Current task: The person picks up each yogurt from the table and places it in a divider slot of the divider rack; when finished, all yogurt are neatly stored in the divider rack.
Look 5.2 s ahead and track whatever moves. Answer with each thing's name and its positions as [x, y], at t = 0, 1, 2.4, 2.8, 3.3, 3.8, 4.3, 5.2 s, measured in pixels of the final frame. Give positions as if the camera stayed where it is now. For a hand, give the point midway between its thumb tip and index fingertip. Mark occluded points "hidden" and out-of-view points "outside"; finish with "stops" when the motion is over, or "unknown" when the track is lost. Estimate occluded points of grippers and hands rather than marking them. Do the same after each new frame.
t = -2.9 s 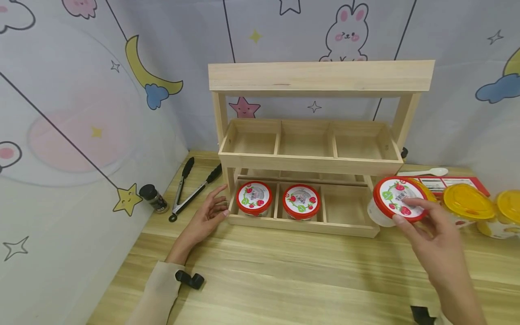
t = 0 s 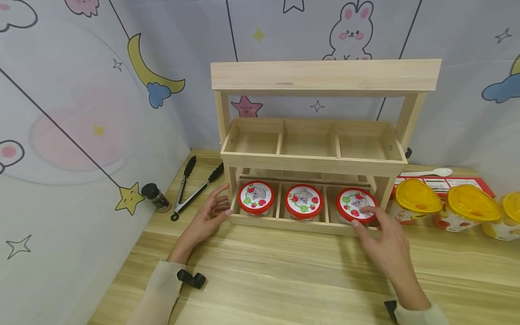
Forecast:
yellow-lidded yogurt cup: [414, 201] [414, 201] [414, 201] [413, 200] [412, 199] [412, 198] [418, 191] [437, 180]
right hand: [352, 215] [388, 218] [411, 196] [405, 198] [406, 198] [407, 196] [414, 191] [433, 183]

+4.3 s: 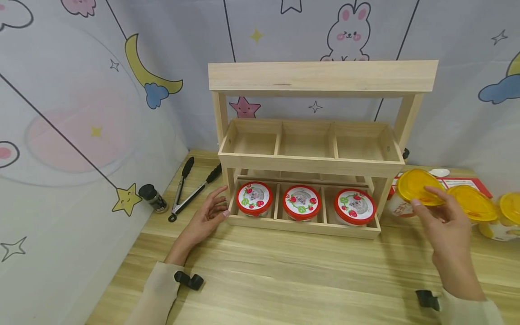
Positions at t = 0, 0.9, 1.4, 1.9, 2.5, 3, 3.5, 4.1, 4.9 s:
yellow-lidded yogurt cup: [415, 192] [433, 180] [435, 176] [427, 172] [419, 168] [402, 162] [387, 157] [362, 153] [329, 136]
right hand: [411, 192] [431, 183] [431, 181] [424, 176] [418, 173] [402, 167] [389, 163] [365, 157] [330, 137]

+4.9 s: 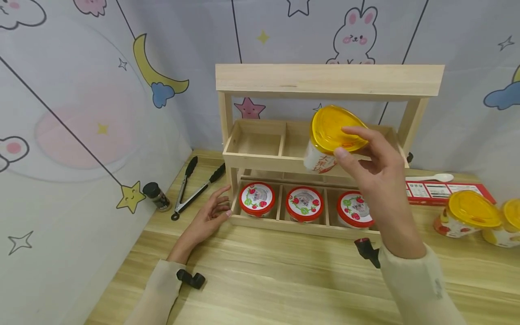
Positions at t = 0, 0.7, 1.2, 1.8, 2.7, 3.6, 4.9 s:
yellow-lidded yogurt cup: [335, 138] [316, 133] [298, 128] [281, 125] [263, 125] [257, 132] [253, 131]
right hand: [335, 139] [313, 133] [296, 131] [278, 130] [260, 131] [253, 137] [282, 136]

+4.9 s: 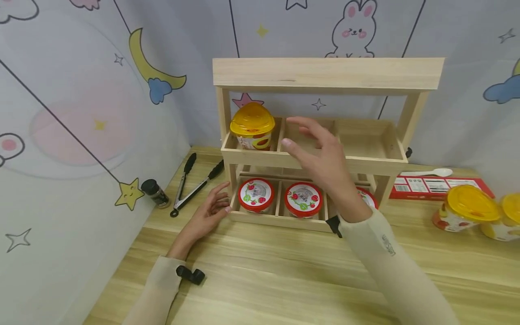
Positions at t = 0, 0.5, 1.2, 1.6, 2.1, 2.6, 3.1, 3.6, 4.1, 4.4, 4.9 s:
right hand: [281, 131] [321, 144] [369, 160] [382, 164] [392, 169] [403, 173] [428, 179] [448, 187] [467, 196] [472, 198] [469, 201]

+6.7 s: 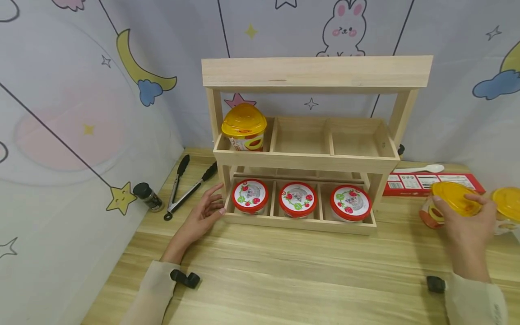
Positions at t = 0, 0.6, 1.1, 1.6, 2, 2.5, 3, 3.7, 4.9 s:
yellow-lidded yogurt cup: [450, 204] [454, 191] [464, 173] [459, 153] [444, 142] [419, 132] [381, 124] [339, 122] [307, 129]
right hand: [444, 194] [446, 185] [460, 167] [459, 148] [447, 137] [417, 129] [378, 121] [335, 117] [301, 127]

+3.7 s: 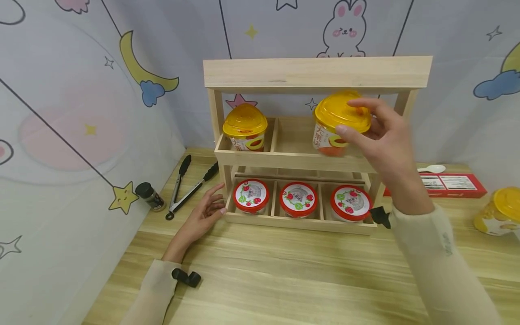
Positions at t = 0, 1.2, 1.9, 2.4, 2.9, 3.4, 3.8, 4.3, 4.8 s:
yellow-lidded yogurt cup: [340, 122] [308, 130] stops
right hand: [335, 117] [302, 127] [306, 126] [338, 128] [389, 135] [420, 148] [444, 156] [473, 168] unknown

